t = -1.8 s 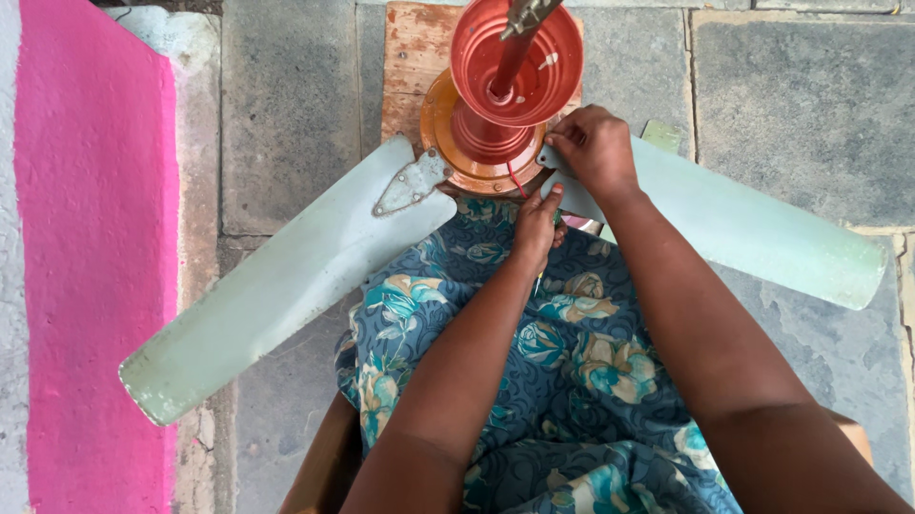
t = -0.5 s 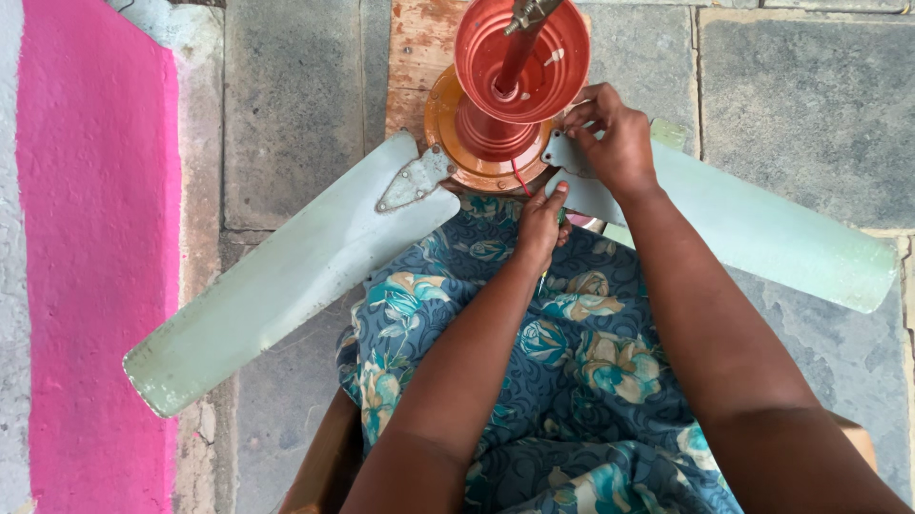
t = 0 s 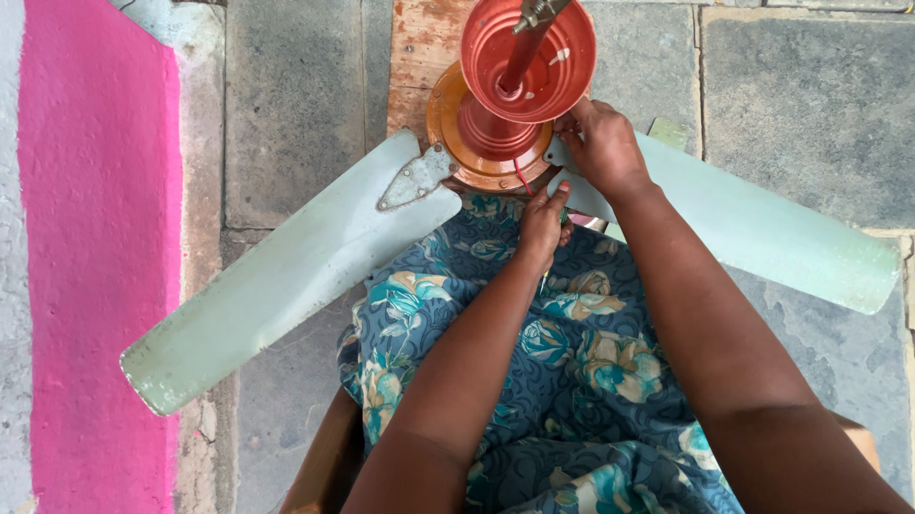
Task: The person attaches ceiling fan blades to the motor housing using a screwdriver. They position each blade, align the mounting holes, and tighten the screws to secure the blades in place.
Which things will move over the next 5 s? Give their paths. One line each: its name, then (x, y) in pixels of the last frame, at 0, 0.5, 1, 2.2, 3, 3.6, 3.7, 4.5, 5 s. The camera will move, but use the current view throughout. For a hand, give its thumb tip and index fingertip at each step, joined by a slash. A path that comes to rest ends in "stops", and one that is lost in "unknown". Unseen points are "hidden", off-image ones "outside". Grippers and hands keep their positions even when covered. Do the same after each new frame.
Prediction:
right hand: (569, 132)/(564, 107) (561, 133)/(564, 121) (559, 136)/(566, 133) (579, 127)/(574, 118) (568, 137)/(562, 128) stops

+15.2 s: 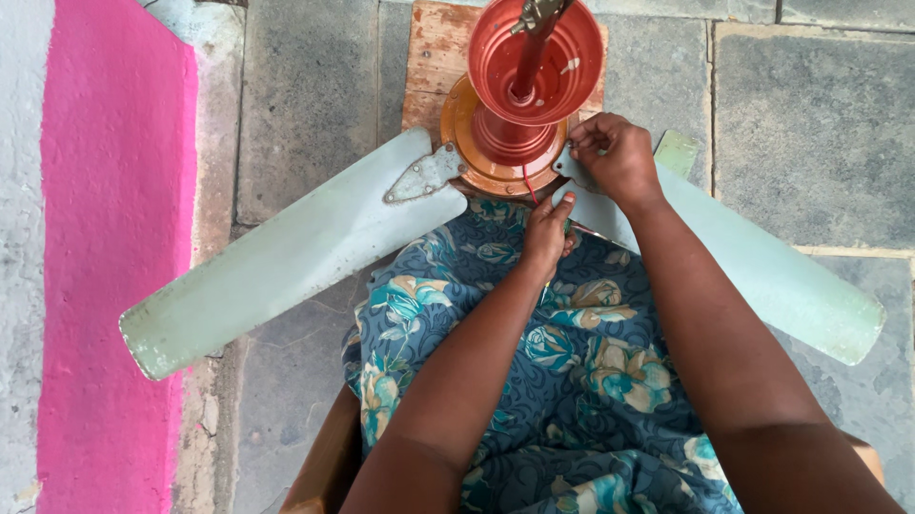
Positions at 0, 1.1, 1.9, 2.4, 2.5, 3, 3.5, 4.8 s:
small metal screw: (572, 146) (569, 145) (571, 145) (577, 139) (580, 139) (561, 158) stops
right hand: (574, 151)/(576, 137) (576, 146)/(574, 135) (578, 147)/(574, 127) (585, 141)/(582, 133) (589, 145)/(586, 137) (570, 162)/(565, 150) stops

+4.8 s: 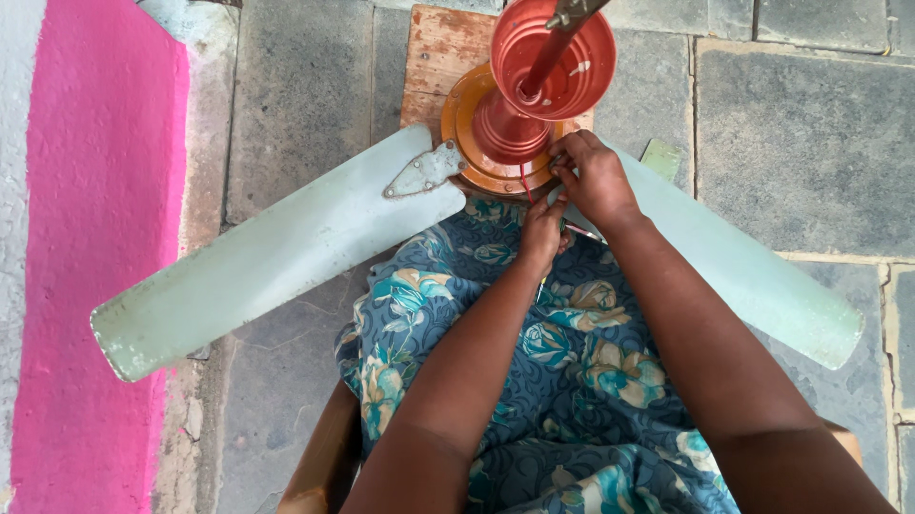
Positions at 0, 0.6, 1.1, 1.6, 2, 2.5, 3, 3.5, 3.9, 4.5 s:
right hand: (561, 172)/(556, 153) (562, 166)/(557, 158) (561, 164)/(567, 161) (566, 165)/(567, 151) (556, 167)/(564, 162) (556, 170)/(559, 160) (553, 171)/(557, 163) (551, 164)/(566, 159) (556, 170)/(562, 160) (550, 177)/(572, 167)

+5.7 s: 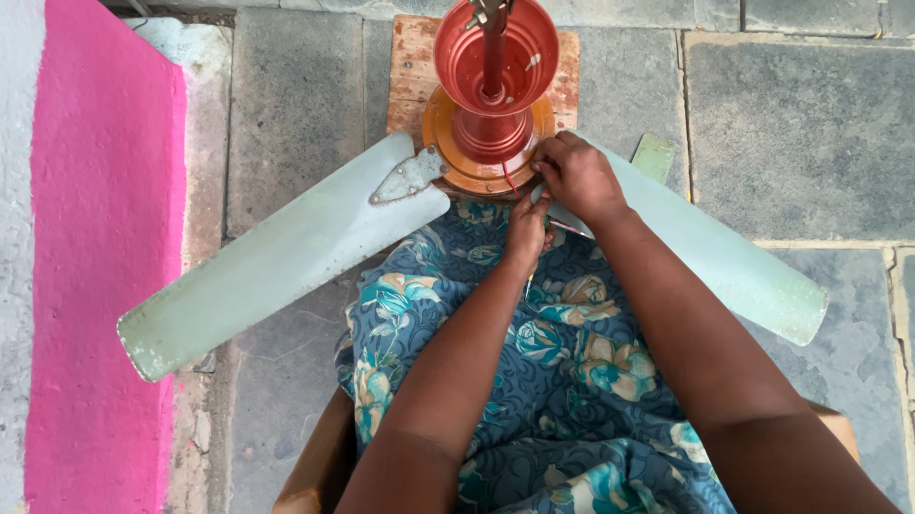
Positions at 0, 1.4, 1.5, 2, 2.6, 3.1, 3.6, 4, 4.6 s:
pale green fan blade: (685, 238) (696, 243) (696, 241) (688, 246) (685, 245) (691, 256) (687, 261) stops
green-handled screwdriver: (538, 251) (565, 288) (582, 273) (593, 166) (578, 148) (571, 142) (561, 149) (560, 146) (569, 141)
right hand: (537, 165)/(543, 157) (556, 280)/(558, 247) (576, 259)/(579, 235) (601, 167)/(610, 145) (570, 160)/(573, 138) (557, 167)/(562, 159) (550, 171)/(563, 159) (543, 164)/(553, 157) (544, 163)/(563, 162)

